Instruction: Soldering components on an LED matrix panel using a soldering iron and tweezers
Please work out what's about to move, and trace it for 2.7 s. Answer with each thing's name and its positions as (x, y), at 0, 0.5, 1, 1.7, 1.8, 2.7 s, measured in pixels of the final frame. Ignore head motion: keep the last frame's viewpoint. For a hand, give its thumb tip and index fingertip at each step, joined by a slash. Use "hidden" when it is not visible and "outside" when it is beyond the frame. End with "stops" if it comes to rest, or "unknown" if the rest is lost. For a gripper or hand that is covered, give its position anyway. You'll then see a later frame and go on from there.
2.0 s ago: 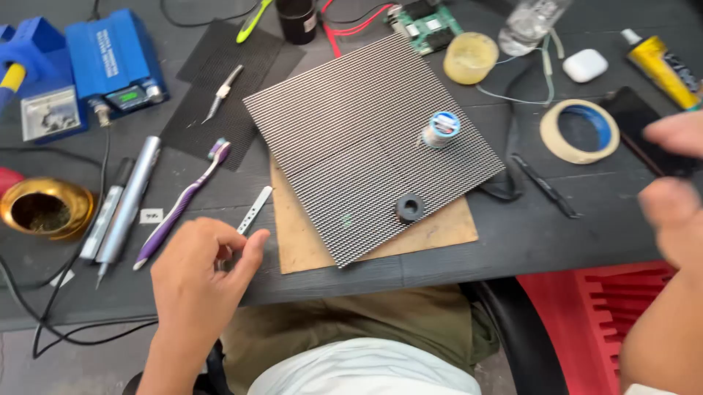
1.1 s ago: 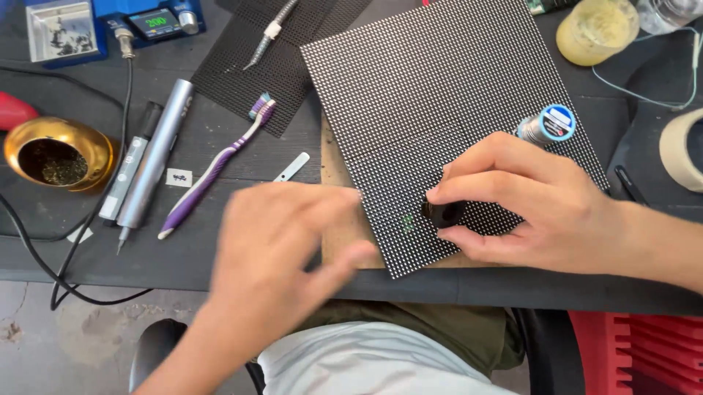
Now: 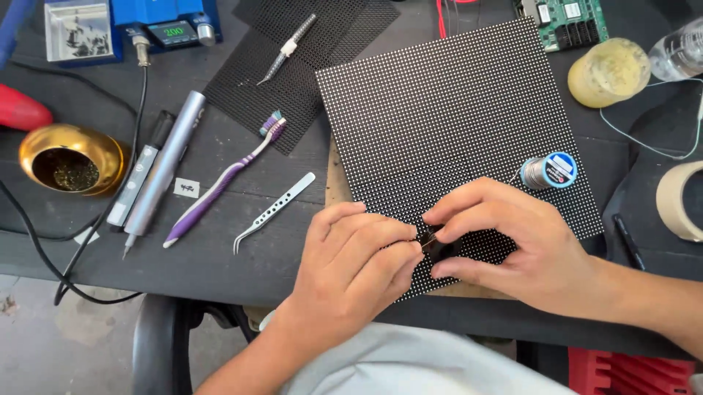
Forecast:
small black wire spool: (434, 245) (440, 267) (438, 282) (457, 273) (455, 283) (452, 281)
left hand: (416, 247)/(407, 254) (421, 288)/(415, 288) (422, 303)/(417, 304) (405, 314)/(393, 299) (412, 311)/(398, 291) (430, 317)/(412, 292)
right hand: (438, 277)/(439, 240) (450, 293)/(455, 267) (453, 300)/(434, 283) (469, 289)/(452, 276) (462, 289)/(449, 287) (529, 196)/(531, 158)

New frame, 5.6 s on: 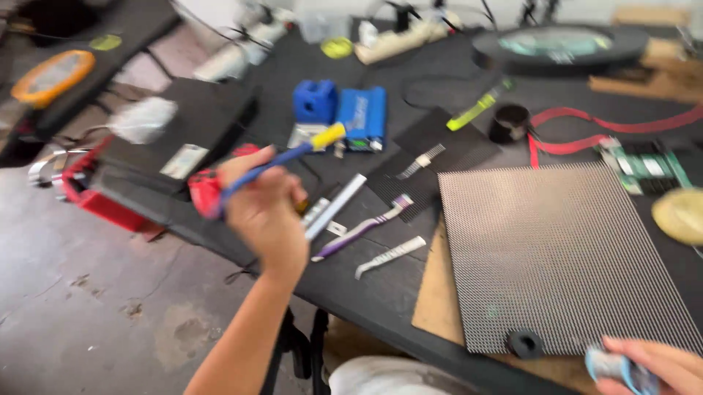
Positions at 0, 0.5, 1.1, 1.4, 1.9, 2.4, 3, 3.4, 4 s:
blue solder spool: (617, 371) (576, 355) (558, 374) (552, 369) (544, 366) stops
blue and yellow soldering iron: (288, 156) (417, 266) (415, 275) (421, 286) (427, 291) stops
left hand: (273, 170)/(268, 161) (409, 265)/(404, 234) (422, 285)/(424, 275) (427, 293)/(428, 287) (435, 299)/(436, 292) stops
right hand: (595, 383)/(613, 337) (562, 370)/(579, 357) (538, 391)/(574, 380) (529, 388)/(567, 377) (524, 386)/(555, 375) (523, 381)/(553, 375) stops

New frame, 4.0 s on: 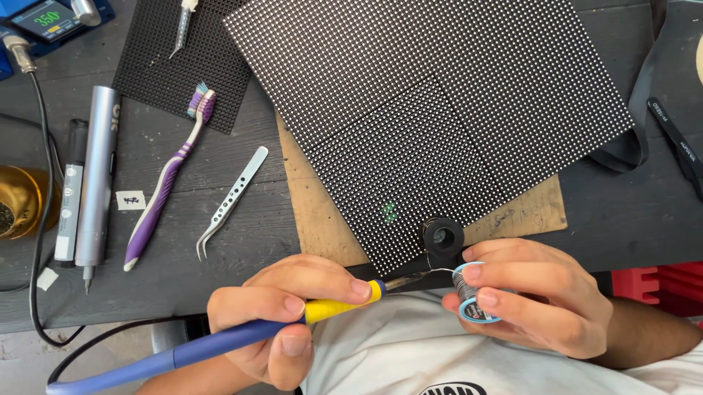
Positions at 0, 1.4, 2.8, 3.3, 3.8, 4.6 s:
blue and yellow soldering iron: (271, 324) outside outside outside outside outside
left hand: (291, 328)/(289, 312) outside outside outside outside outside

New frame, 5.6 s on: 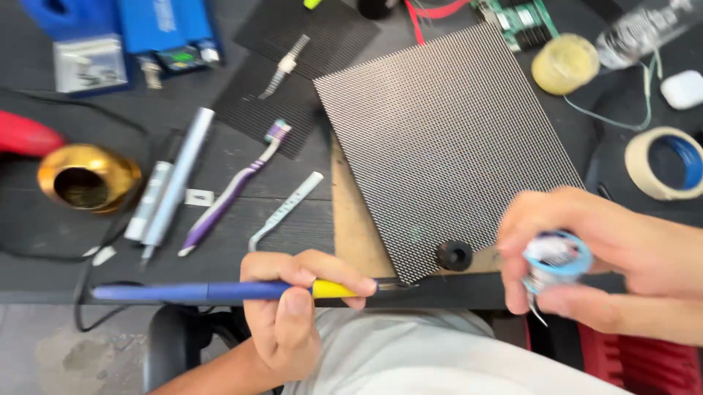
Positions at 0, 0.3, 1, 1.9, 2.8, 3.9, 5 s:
blue solder spool: (555, 261) (552, 297) (499, 291) (478, 300) stops
blue and yellow soldering iron: (275, 291) (326, 254) (358, 263) (367, 264) stops
left hand: (294, 293)/(299, 285) (343, 257)/(345, 255) (366, 269)/(369, 262) (374, 270)/(377, 263) stops
right hand: (546, 291)/(500, 254) (535, 346)/(560, 263) (491, 315)/(522, 283) (477, 315)/(497, 296) stops

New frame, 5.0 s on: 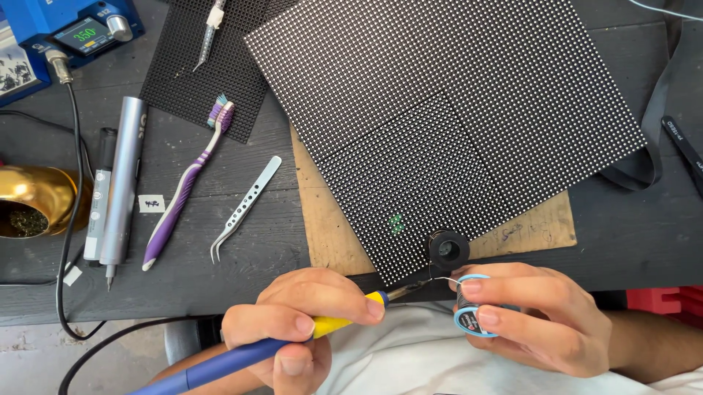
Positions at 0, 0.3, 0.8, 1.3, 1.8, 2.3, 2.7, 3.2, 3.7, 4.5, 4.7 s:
blue solder spool: (475, 305) (474, 304) (474, 304) (476, 305) (474, 305) (478, 307) (491, 310) outside outside stops
blue and yellow soldering iron: (280, 341) (281, 340) (281, 340) (278, 340) (279, 340) (281, 344) (283, 347) (380, 298) (372, 298) (318, 339) (282, 364)
left hand: (287, 349)/(298, 330) (289, 348)/(301, 329) (289, 349)/(299, 332) (288, 351)/(299, 331) (288, 351)/(299, 331) (289, 355)/(300, 334) (291, 355)/(302, 335) (349, 326)/(372, 311) (348, 324)/(364, 311) (303, 334)/(322, 325) (279, 372)/(294, 346)
right hand: (475, 329)/(493, 317) (474, 328)/(491, 315) (475, 330)/(491, 316) (475, 328)/(493, 315) (472, 326)/(491, 316) (480, 332)/(498, 319) (485, 342)/(513, 319) outside outside (668, 218)/outside (669, 229)/(698, 183)

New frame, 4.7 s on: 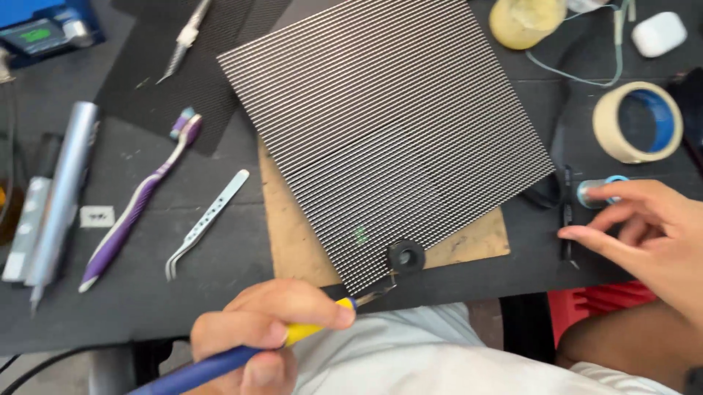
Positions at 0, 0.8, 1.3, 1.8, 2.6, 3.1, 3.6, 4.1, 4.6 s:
blue and yellow soldering iron: (261, 348) (247, 336) (248, 335) (251, 333) (264, 333) stops
black tweezers: (567, 213) (613, 200) (597, 225) (556, 285) (523, 289) (479, 329) (467, 324) (461, 322) (462, 319)
left hand: (260, 354)/(272, 332) (253, 344)/(265, 327) (255, 343)/(268, 326) (257, 341)/(271, 323) (268, 342)/(281, 323) stops
right hand: (570, 234)/(587, 198) (607, 230)/(604, 197) (626, 274)/(630, 252) (540, 301)/(534, 291) (544, 319)/(530, 286) (457, 338)/(452, 315) (439, 307)/(441, 301) (434, 312)/(433, 299) (436, 307)/(434, 296)

